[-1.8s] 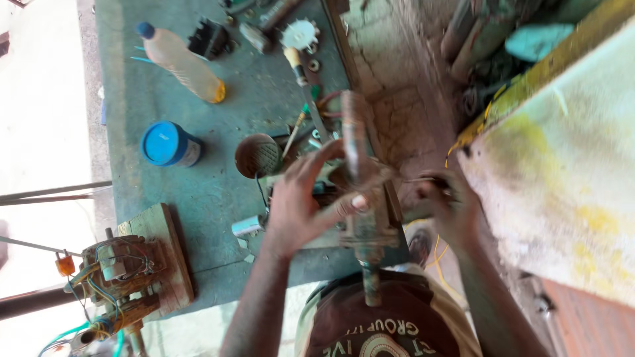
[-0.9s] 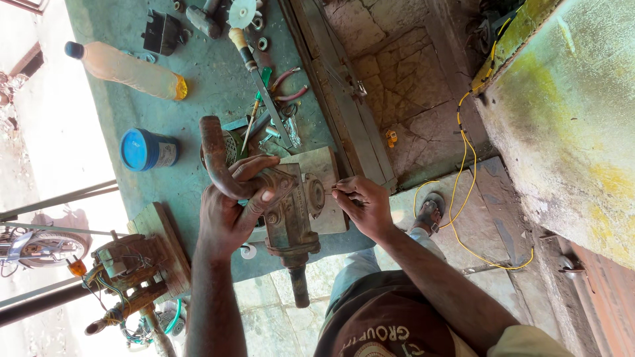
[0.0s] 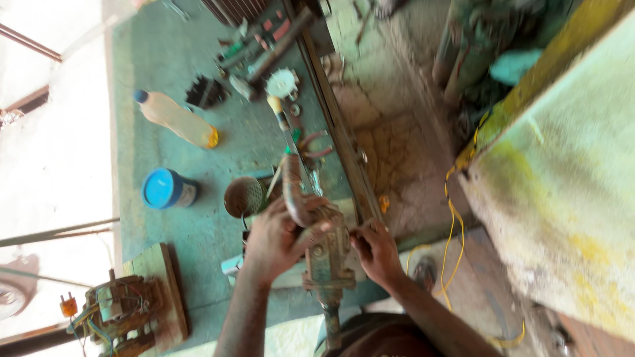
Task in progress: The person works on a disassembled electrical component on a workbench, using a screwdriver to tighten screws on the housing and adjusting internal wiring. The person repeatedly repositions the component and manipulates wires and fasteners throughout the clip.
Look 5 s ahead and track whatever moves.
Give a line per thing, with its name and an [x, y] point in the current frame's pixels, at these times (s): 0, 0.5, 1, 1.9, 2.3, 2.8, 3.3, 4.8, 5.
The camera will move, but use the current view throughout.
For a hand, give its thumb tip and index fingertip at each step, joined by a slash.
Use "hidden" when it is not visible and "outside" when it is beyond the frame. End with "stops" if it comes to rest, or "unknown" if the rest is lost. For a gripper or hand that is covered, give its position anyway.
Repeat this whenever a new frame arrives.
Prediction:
rusty water pump with curved pipe: [319, 253] [279, 255] [269, 262] [262, 247] [262, 240] [263, 231] [259, 233] [269, 230] [271, 232]
left hand: [331, 227]/[324, 212] [295, 230]/[289, 218] [283, 237]/[272, 233] [274, 225]/[270, 213] [274, 218]/[270, 208] [274, 208]/[270, 198] [272, 212]/[264, 196] [281, 207]/[270, 182] [281, 207]/[272, 184]
right hand: [353, 239]/[353, 233] [331, 244]/[330, 238] [326, 250]/[324, 240] [322, 245]/[315, 226] [322, 235]/[316, 218] [314, 233]/[309, 213] [318, 227]/[311, 210] [317, 224]/[316, 204] [319, 226]/[314, 201]

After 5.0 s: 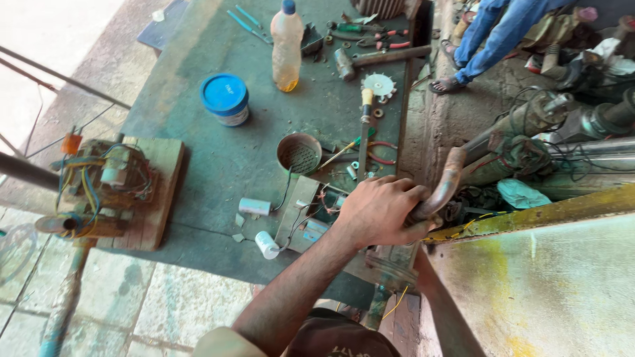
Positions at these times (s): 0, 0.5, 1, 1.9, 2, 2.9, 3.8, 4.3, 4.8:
rusty water pump with curved pipe: [390, 246] [378, 246] [378, 245] [383, 248] [382, 249] [377, 255] [379, 255] [375, 262] [377, 263]
left hand: [430, 231]/[420, 199] [420, 235]/[408, 202] [417, 238]/[404, 205] [422, 236]/[406, 208] [421, 238]/[405, 212] [419, 245]/[406, 212] [418, 246]/[402, 216] stops
right hand: [386, 255]/[386, 227] [395, 240]/[379, 229] [397, 246]/[393, 231] [395, 237]/[390, 233] [396, 239]/[390, 237] [393, 250]/[394, 241] [396, 232]/[393, 227] [390, 287]/[387, 253] [389, 292]/[384, 270]

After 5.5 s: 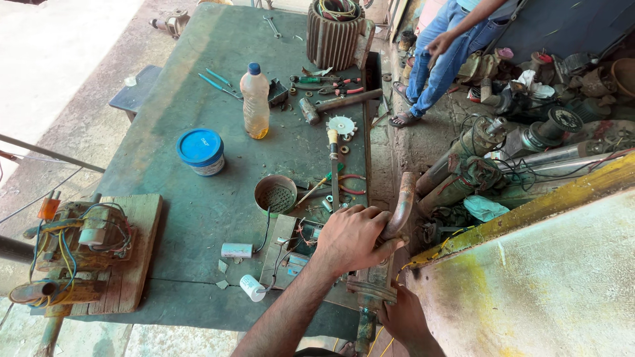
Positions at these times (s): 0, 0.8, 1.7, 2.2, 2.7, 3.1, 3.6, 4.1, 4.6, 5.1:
rusty water pump with curved pipe: [369, 265] [389, 270] [360, 274] [362, 273] [386, 259] [390, 256] [389, 253] [389, 254] [387, 251] [391, 248]
left hand: [401, 245]/[381, 224] [426, 249]/[400, 231] [394, 255]/[374, 234] [394, 256]/[376, 236] [418, 242]/[395, 227] [421, 240]/[395, 226] [419, 236]/[393, 223] [418, 237]/[393, 224] [418, 234]/[394, 219] [420, 233]/[397, 217]
right hand: [381, 303]/[380, 291] [389, 286]/[380, 292] [364, 282]/[359, 272] [359, 289]/[355, 276] [377, 266]/[374, 270] [384, 272]/[380, 265] [379, 263]/[379, 265] [388, 248]/[388, 258] [395, 246]/[386, 239] [397, 245]/[390, 233]

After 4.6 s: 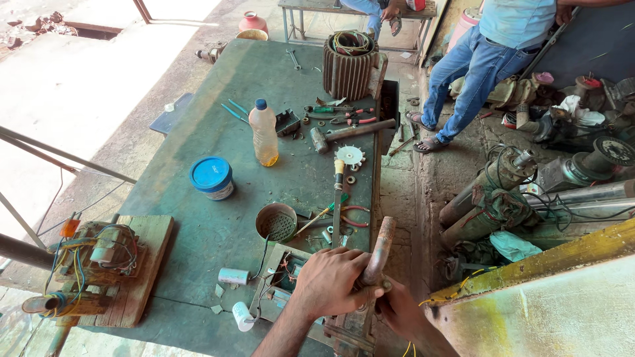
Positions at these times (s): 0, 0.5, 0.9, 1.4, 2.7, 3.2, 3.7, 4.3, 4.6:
rusty water pump with curved pipe: [347, 308] [353, 306] [363, 298] [400, 247] [387, 254] [393, 260] [396, 270] [398, 277] [398, 278]
small steel wrench: hidden hidden hidden hidden hidden [373, 206] [407, 248] [394, 272] [413, 283]
left hand: [382, 294]/[362, 272] [386, 292]/[365, 269] [395, 283]/[374, 263] [407, 235]/[392, 214] [369, 214]/[361, 211] [373, 217]/[366, 215] [376, 224]/[367, 223] [381, 232]/[373, 230] [382, 233]/[373, 231]
right hand: [378, 296]/[369, 286] [381, 295]/[374, 281] [381, 290]/[375, 277] [388, 270]/[387, 282] [344, 225]/[343, 220] [377, 200]/[374, 199] [406, 250]/[401, 238] [396, 267]/[393, 267] [412, 272]/[406, 266]

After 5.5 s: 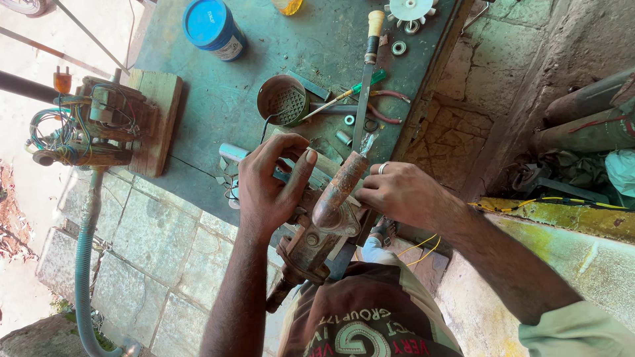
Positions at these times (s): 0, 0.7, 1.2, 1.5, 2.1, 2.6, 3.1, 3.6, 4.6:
small steel wrench: [357, 208] [358, 216] [361, 207] [363, 200] [354, 194] [361, 217] [368, 222] [357, 203] [364, 199]
left hand: [312, 154]/[306, 144] [306, 147]/[299, 139] [303, 149]/[297, 140] [304, 151]/[298, 143] [302, 151]/[295, 142] stops
right hand: [369, 202]/[360, 195] [352, 220]/[358, 220] [382, 218]/[390, 219] [390, 201]/[377, 190] [385, 179]/[375, 169] [370, 223]/[372, 233] [382, 221]/[378, 213] [372, 197]/[357, 192] [374, 191]/[373, 189]

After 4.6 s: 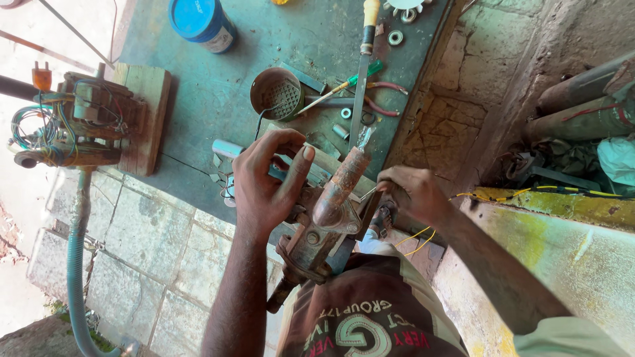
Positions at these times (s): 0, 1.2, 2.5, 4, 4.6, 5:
rusty water pump with curved pipe: [314, 218] [320, 231] [255, 282] [273, 282] stops
small steel wrench: [370, 193] [363, 208] [298, 286] [282, 289] [299, 271] [298, 274]
left hand: [309, 150]/[302, 141] [315, 164]/[309, 153] [237, 238]/[254, 226] [263, 237]/[268, 227] [268, 239]/[270, 227] [269, 238]/[270, 224]
right hand: [380, 185]/[378, 183] [379, 199]/[370, 192] [306, 301]/[307, 289] [283, 299]/[272, 304] [306, 274]/[312, 267] [300, 277]/[301, 271]

